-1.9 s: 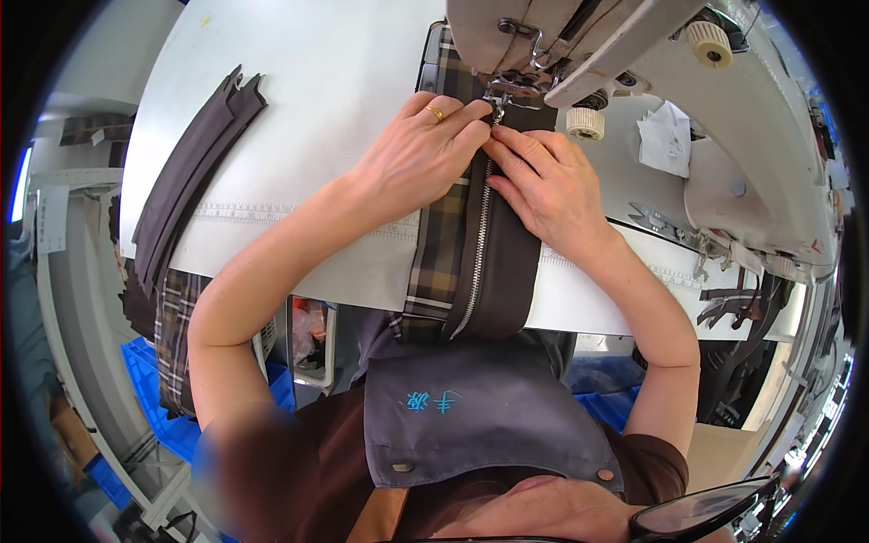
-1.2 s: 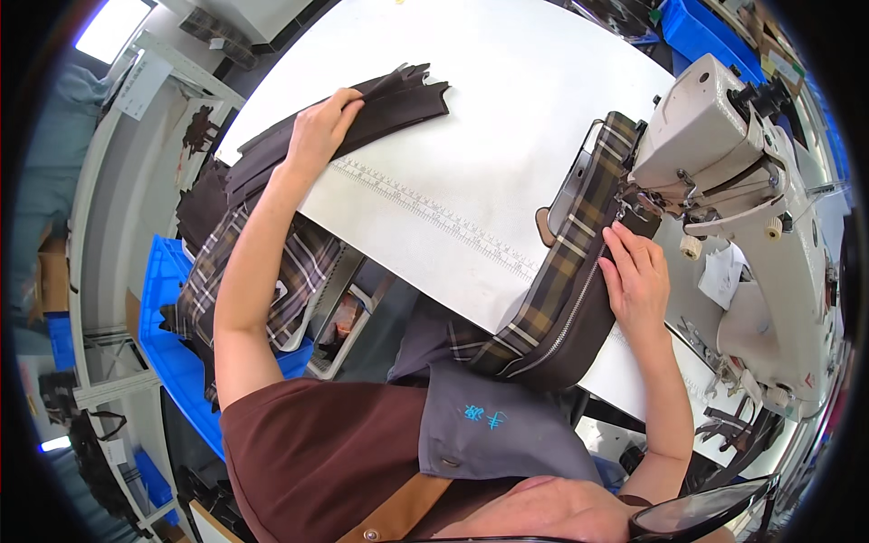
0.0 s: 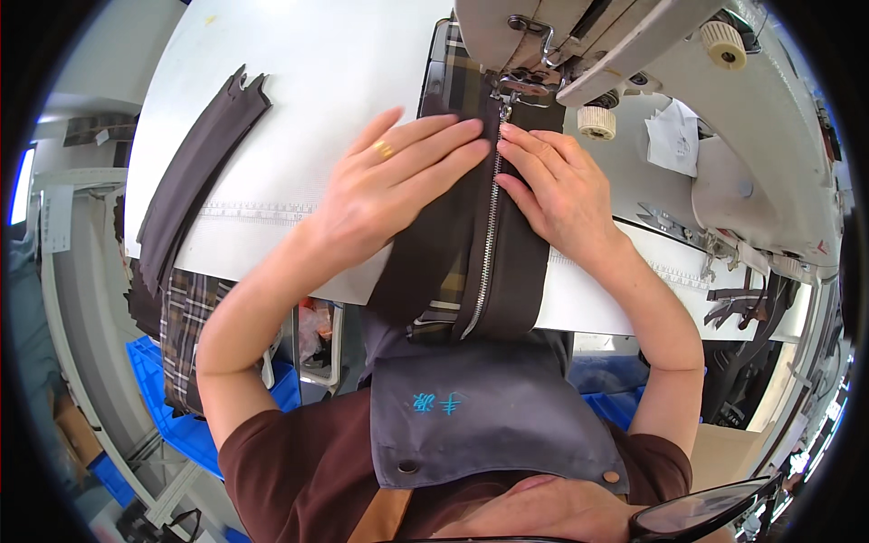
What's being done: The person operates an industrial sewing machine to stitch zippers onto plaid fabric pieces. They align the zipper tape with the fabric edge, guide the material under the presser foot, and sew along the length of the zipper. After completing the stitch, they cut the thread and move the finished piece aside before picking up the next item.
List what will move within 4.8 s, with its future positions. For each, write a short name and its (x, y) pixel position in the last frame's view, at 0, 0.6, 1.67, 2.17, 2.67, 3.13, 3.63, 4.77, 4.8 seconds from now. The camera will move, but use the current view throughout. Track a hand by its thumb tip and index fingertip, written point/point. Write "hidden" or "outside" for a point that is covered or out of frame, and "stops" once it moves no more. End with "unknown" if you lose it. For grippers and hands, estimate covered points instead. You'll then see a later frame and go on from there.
dark brown fabric strip: (434, 210) (450, 198) (453, 197) (452, 192) (454, 190) (457, 191) (457, 192) (449, 195) (449, 196)
left hand: (425, 183)/(470, 140) (455, 146)/(488, 119) (436, 163)/(501, 131) (433, 152)/(502, 121) (428, 146)/(497, 119) (432, 145)/(500, 120) (436, 144)/(500, 119) (438, 151)/(492, 130) (437, 151)/(489, 130)
right hand: (504, 179)/(505, 145) (503, 181)/(506, 149) (497, 182)/(517, 102) (692, 218)/(722, 168) unknown

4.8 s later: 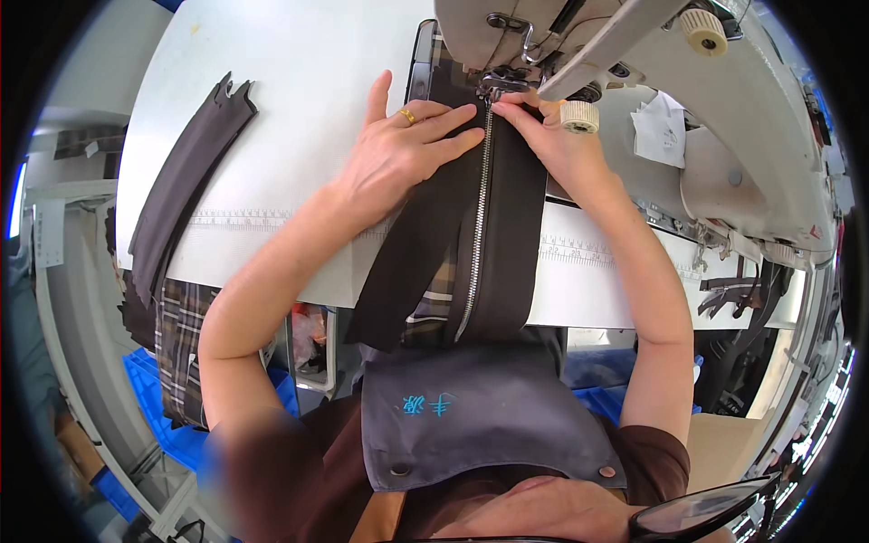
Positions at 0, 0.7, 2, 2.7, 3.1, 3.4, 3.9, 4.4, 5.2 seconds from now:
left hand: (424, 152)/(476, 129) (426, 158)/(480, 135) (434, 160)/(489, 133) (424, 141)/(488, 112) (425, 140)/(487, 120) (440, 175)/(436, 114) (416, 314)/(437, 290) (417, 311)/(433, 297) (422, 284)/(457, 267)
right hand: (498, 109)/(503, 98) (517, 110)/(525, 107) (503, 108)/(505, 101) (521, 101)/(516, 81) (537, 134)/(505, 100) (535, 257)/(528, 190) (535, 325)/(494, 303) (493, 299)/(475, 272) (489, 331)/(471, 299)

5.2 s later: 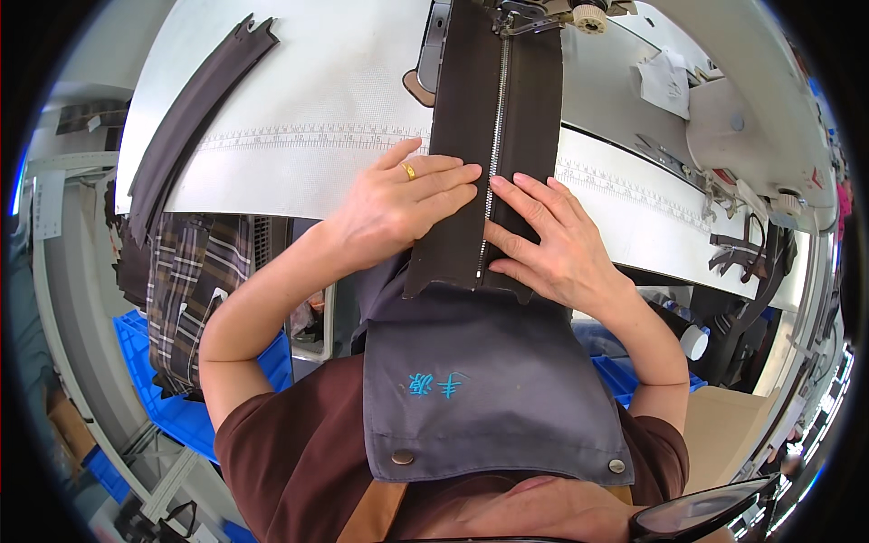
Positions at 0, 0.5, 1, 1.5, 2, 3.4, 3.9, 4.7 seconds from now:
plaid panel with zipper and brown strip: (498, 117) (500, 114) (501, 111) (500, 102) (500, 68) (492, 76) stops
dark brown fabric strip: (464, 122) (466, 118) (467, 113) (467, 103) (469, 70) (467, 11) outside outside
left hand: (432, 207)/(469, 187) (441, 150)/(470, 126) (471, 86)/(485, 59) (485, 108)/(492, 66) (476, 94)/(490, 60) (474, 68)/(490, 47) (485, 45)/(485, 45) (487, 43)/(487, 41)
right hand: (500, 266)/(483, 225) (499, 258)/(483, 214) (498, 258)/(482, 214) (499, 253)/(485, 209) (519, 199)/(492, 167) (508, 68)/(511, 52) (512, 85)/(517, 69) (496, 125)/(494, 110)

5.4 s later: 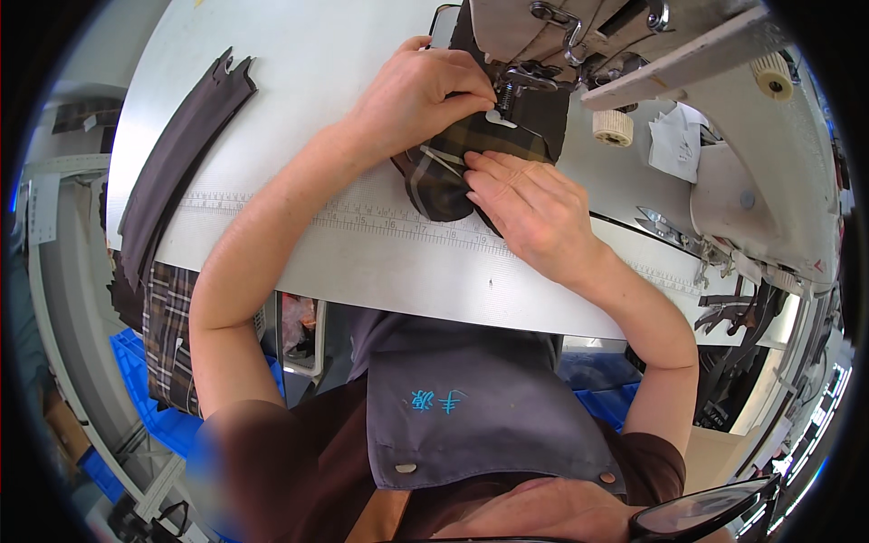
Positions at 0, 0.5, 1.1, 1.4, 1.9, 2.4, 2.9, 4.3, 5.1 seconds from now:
plaid panel with zipper and brown strip: (489, 133) (487, 136) (485, 120) (484, 118) (483, 115) (483, 111) (402, 117) (424, 163) (211, 431)
dark brown fabric strip: (464, 34) (463, 47) (463, 35) (460, 39) (457, 41) (401, 75) (340, 122) (393, 181) (211, 437)
metal thread snips: (663, 225) (663, 225) (663, 225) (663, 225) (663, 225) (663, 225) (692, 227) (636, 207) (636, 207)
left hand: (484, 102)/(481, 99) (466, 113)/(484, 109) (464, 94)/(489, 92) (463, 91)/(487, 89) (461, 98)/(484, 91) (440, 81)/(457, 73) (427, 183)/(428, 178) (396, 116)/(369, 138) (145, 402)/(129, 402)
right hand: (477, 202)/(476, 179) (538, 142)/(507, 111) (543, 135)/(511, 106) (542, 131)/(508, 101) (537, 129)/(512, 94) (657, 229)/(657, 189) (675, 233)/(685, 218) (449, 307)/(425, 265) (471, 278)/(452, 238)

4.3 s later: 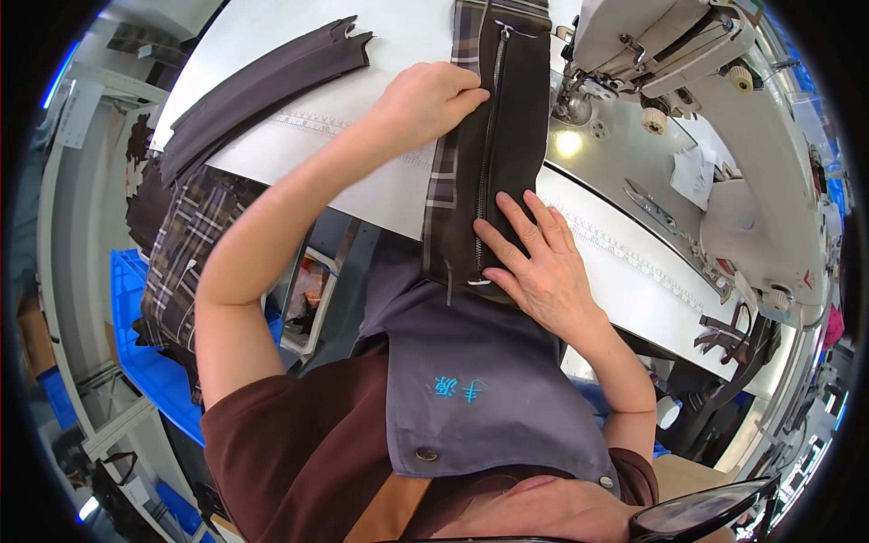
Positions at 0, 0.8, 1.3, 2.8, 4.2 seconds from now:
plaid panel with zipper and brown strip: (486, 149) (192, 372) (180, 378) hidden hidden
dark brown fabric strip: (470, 147) (189, 378) hidden hidden hidden
plaid panel with slot opening: (183, 258) (183, 258) (199, 257) (512, 140) (551, 166)
left hand: (486, 96)/(457, 109) (131, 321)/(114, 315) (197, 209)/(193, 209) (493, 99)/(498, 83) (515, 125)/(532, 106)
right hand: (488, 274)/(478, 226) (512, 251)/(506, 210) (521, 251)/(515, 214) (562, 136)/(555, 114) (716, 333)/(722, 323)

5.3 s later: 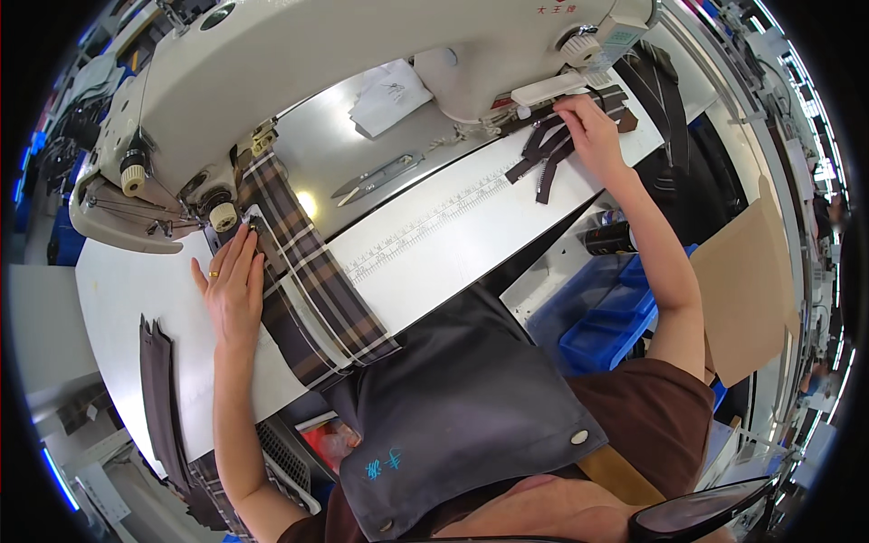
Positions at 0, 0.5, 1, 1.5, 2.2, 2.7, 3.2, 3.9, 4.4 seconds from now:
brown zipper with metal teeth: (570, 119) (590, 121) (371, 300) (353, 315) (325, 275) (317, 276) (314, 276) (319, 276) (322, 256)
right hand: (560, 121)/(557, 109) (633, 92)/(628, 81) (388, 318)/(347, 311) (352, 289)/(309, 289) (306, 214)/(281, 217) (299, 227)/(279, 228) (293, 228)/(280, 228) (296, 232)/(278, 220) (298, 225)/(278, 216)

